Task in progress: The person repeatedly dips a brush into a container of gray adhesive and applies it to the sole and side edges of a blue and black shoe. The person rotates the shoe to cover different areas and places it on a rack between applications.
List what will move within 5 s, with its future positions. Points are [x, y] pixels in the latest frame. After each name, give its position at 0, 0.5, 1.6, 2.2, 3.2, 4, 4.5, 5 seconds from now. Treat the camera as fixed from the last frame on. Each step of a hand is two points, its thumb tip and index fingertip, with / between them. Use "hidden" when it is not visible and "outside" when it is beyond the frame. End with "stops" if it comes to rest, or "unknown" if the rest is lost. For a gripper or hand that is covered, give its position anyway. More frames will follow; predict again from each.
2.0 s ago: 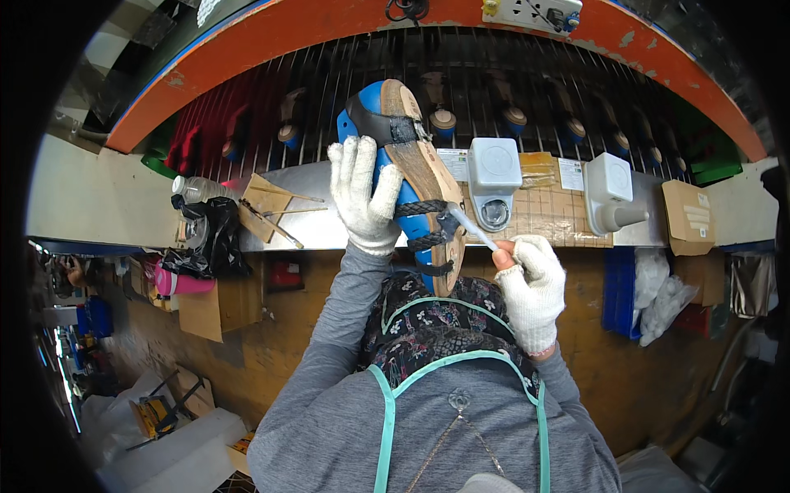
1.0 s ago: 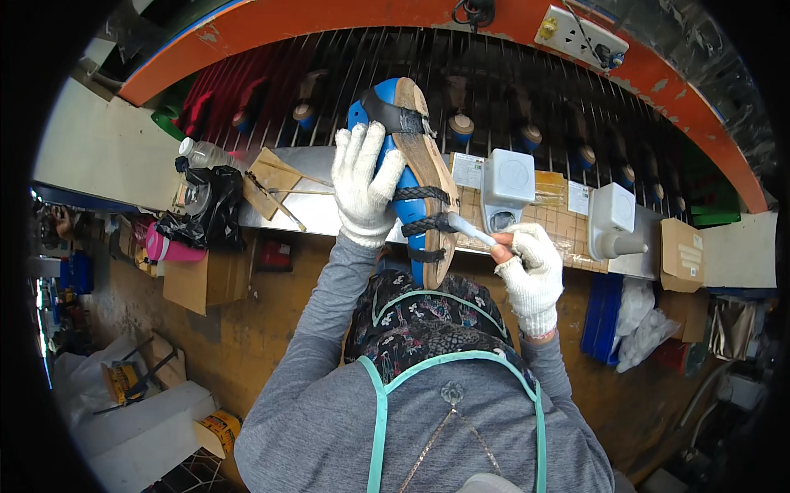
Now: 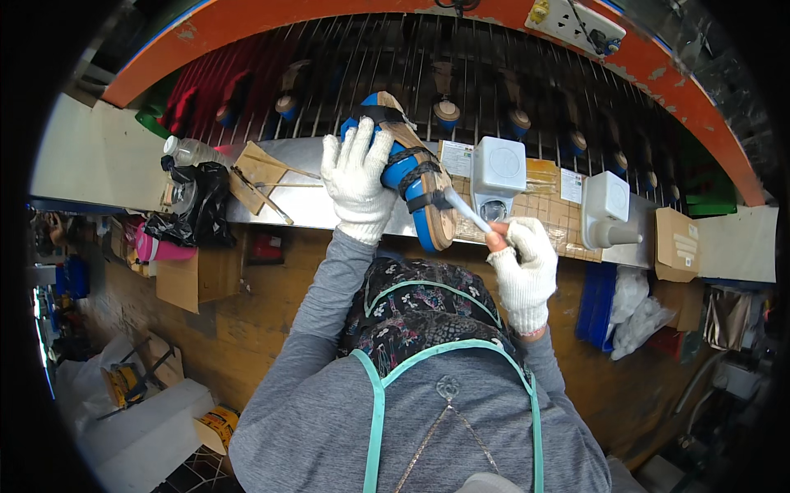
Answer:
black-strapped sandal on blue last: [407, 168] [409, 173] [430, 180] [431, 202] [378, 225] [434, 214] [435, 206] [422, 203]
white glue brush: [470, 214] [471, 209] [458, 174] [464, 184] [507, 222] [525, 194] [479, 163] [470, 172]
left hand: [393, 163]/[388, 130] [393, 173]/[388, 136] [432, 222]/[426, 165] [437, 271]/[448, 226] [344, 207]/[369, 193] [412, 196]/[422, 180] [427, 222]/[418, 176] [392, 202]/[419, 169]
right hand: [489, 239]/[495, 232] [492, 235]/[496, 228] [480, 186]/[481, 173] [482, 188]/[481, 173] [518, 238]/[522, 238] [544, 225]/[551, 219] [503, 192]/[511, 183] [500, 178]/[502, 170]

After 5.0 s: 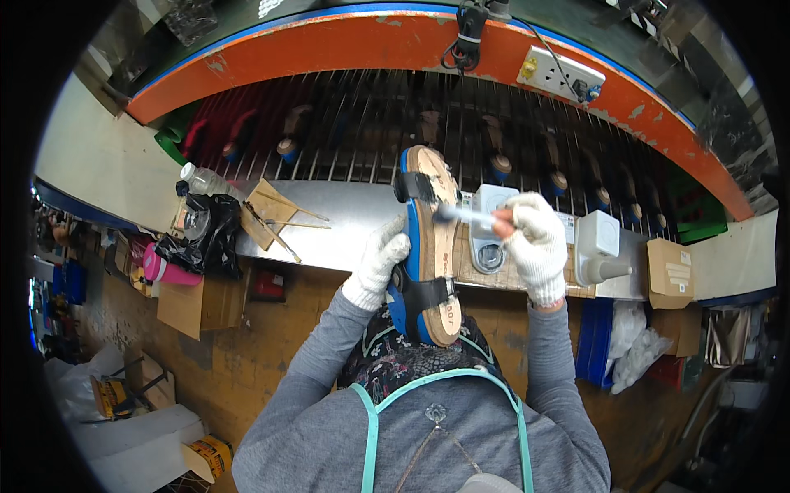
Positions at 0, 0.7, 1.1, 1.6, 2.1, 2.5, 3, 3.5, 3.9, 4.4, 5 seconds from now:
black-strapped sandal on blue last: [426, 244] [427, 257] [422, 250] [424, 233] [434, 229] [424, 245] [416, 252] [423, 253] [425, 280] [435, 312] [432, 301]
white glue brush: [469, 216] [467, 209] [462, 248] [471, 263] [477, 252] [478, 271] [469, 274] [476, 273] [460, 268] [448, 277] [467, 274]
left hand: [400, 241]/[423, 214] [408, 245]/[421, 222] [401, 232]/[415, 213] [405, 212]/[415, 196] [413, 203]/[427, 193] [402, 218]/[420, 214] [405, 231]/[402, 219] [403, 209]/[429, 216] [440, 267]/[469, 270] [434, 280]/[478, 293] [420, 266]/[476, 291]
right hand: [496, 221]/[498, 213] [493, 229]/[498, 221] [484, 265]/[490, 254] [491, 277]/[499, 266] [502, 265]/[508, 251] [495, 284]/[494, 279] [494, 290]/[499, 280] [495, 284]/[497, 271] [483, 265]/[482, 248] [474, 268]/[469, 247] [503, 258]/[505, 247]

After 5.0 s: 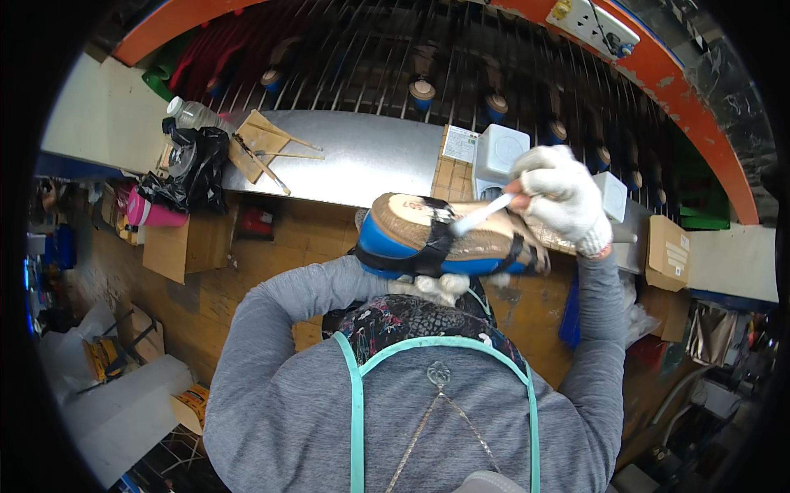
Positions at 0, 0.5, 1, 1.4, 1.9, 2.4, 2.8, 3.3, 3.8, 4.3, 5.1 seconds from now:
black-strapped sandal on blue last: [444, 239] [420, 179] [363, 157] [324, 83] [324, 93] [325, 83] [313, 72] stops
white glue brush: [483, 213] [499, 127] [548, 206] [554, 235] stops
gray adhesive dispenser with open well: [499, 160] [499, 160] [499, 160] [499, 160] [492, 158] [477, 159] [473, 169] [484, 172] [483, 174] [512, 177] [551, 161]
left hand: [428, 201]/[487, 234] [375, 148]/[424, 160] [350, 155]/[372, 155] [309, 78]/[331, 81] [306, 93]/[332, 96] [312, 93]/[329, 95] [435, 181]/[433, 145] [467, 181]/[462, 169] [452, 190]/[441, 158] [406, 207]/[395, 185] [412, 209]/[405, 192]
right hand: [522, 201]/[525, 189] [520, 160]/[523, 154] [549, 224]/[549, 225] [532, 215]/[554, 180] [514, 190]/[499, 129] [495, 162]/[532, 135] [496, 173]/[513, 187] [464, 215]/[524, 176] [462, 205]/[516, 170] [489, 206]/[550, 169] [544, 186]/[599, 149]

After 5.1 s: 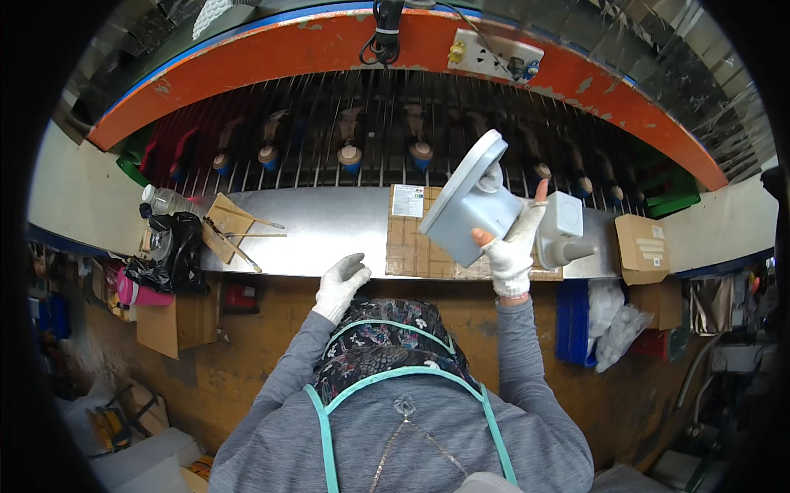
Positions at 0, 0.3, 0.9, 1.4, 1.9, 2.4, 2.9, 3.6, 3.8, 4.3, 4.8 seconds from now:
gray adhesive dispenser with open well: [473, 205] [473, 205] [480, 173] [485, 178] [476, 175] [470, 193] [470, 198] [461, 185] [467, 182] [433, 200] [439, 217]
right hand: [473, 229]/[528, 176] [463, 225]/[522, 179] [470, 214]/[535, 173] [473, 218]/[527, 173] [463, 210]/[537, 168] [463, 212]/[525, 169] [473, 213]/[529, 170] [460, 209]/[514, 158] [464, 211]/[517, 161] [459, 227]/[446, 157] [443, 222]/[418, 239]

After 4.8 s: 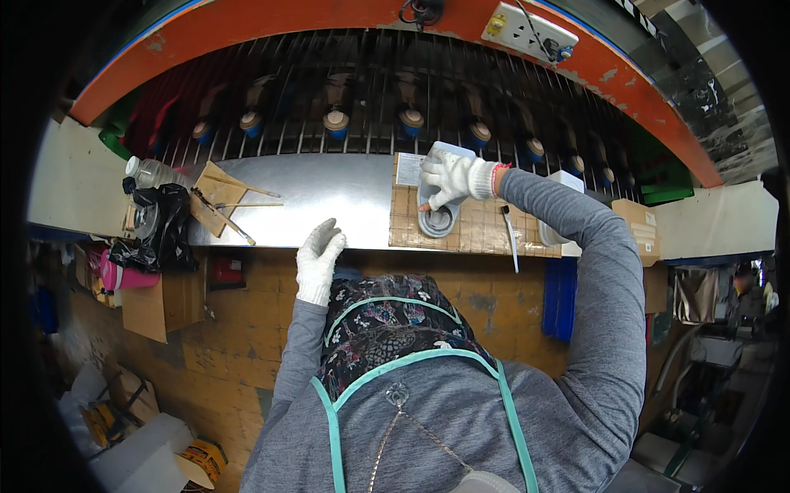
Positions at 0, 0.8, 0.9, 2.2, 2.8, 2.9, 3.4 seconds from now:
white glue brush: [511, 238] [511, 238] [511, 238] [494, 235] [458, 231] [454, 229] [463, 234]
black-strapped sandal on blue last: [336, 116] [334, 117] [334, 114] [292, 233] [263, 201] [262, 196] [276, 208]
left hand: [341, 237]/[331, 219] [312, 204]/[305, 195] [302, 203]/[297, 194] [258, 267]/[278, 211] [260, 238]/[249, 187] [265, 231]/[251, 187] [312, 208]/[281, 180]
right hand: [447, 193]/[421, 210] [325, 132]/[351, 114] [319, 128]/[347, 108] [499, 246]/[500, 245] [469, 242]/[472, 242] [465, 241]/[468, 240] [474, 244]/[469, 250]

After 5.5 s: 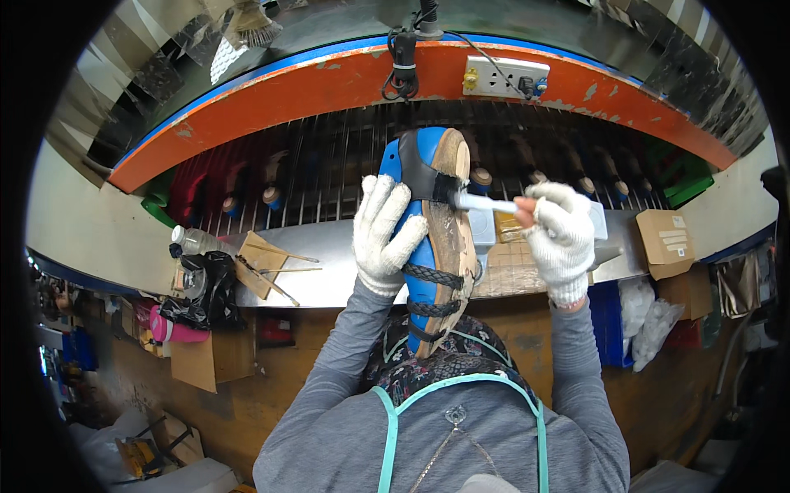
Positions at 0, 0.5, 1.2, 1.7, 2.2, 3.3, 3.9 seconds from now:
white glue brush: [488, 203] [462, 239] [447, 230] [448, 252] [470, 253] [469, 284] [467, 254]
black-strapped sandal on blue last: [434, 234] [416, 244] [404, 251] [395, 244] [408, 235] stops
left hand: [424, 231]/[423, 218] [408, 243]/[410, 233] [394, 251]/[399, 243] [385, 239]/[386, 229] [402, 233]/[389, 218] [407, 228]/[394, 201] [406, 229]/[394, 203]
right hand: [514, 219]/[519, 211] [488, 258]/[492, 246] [482, 242]/[485, 225] [484, 264]/[485, 250] [489, 277]/[485, 271] [484, 304]/[480, 299] [486, 279]/[489, 270]

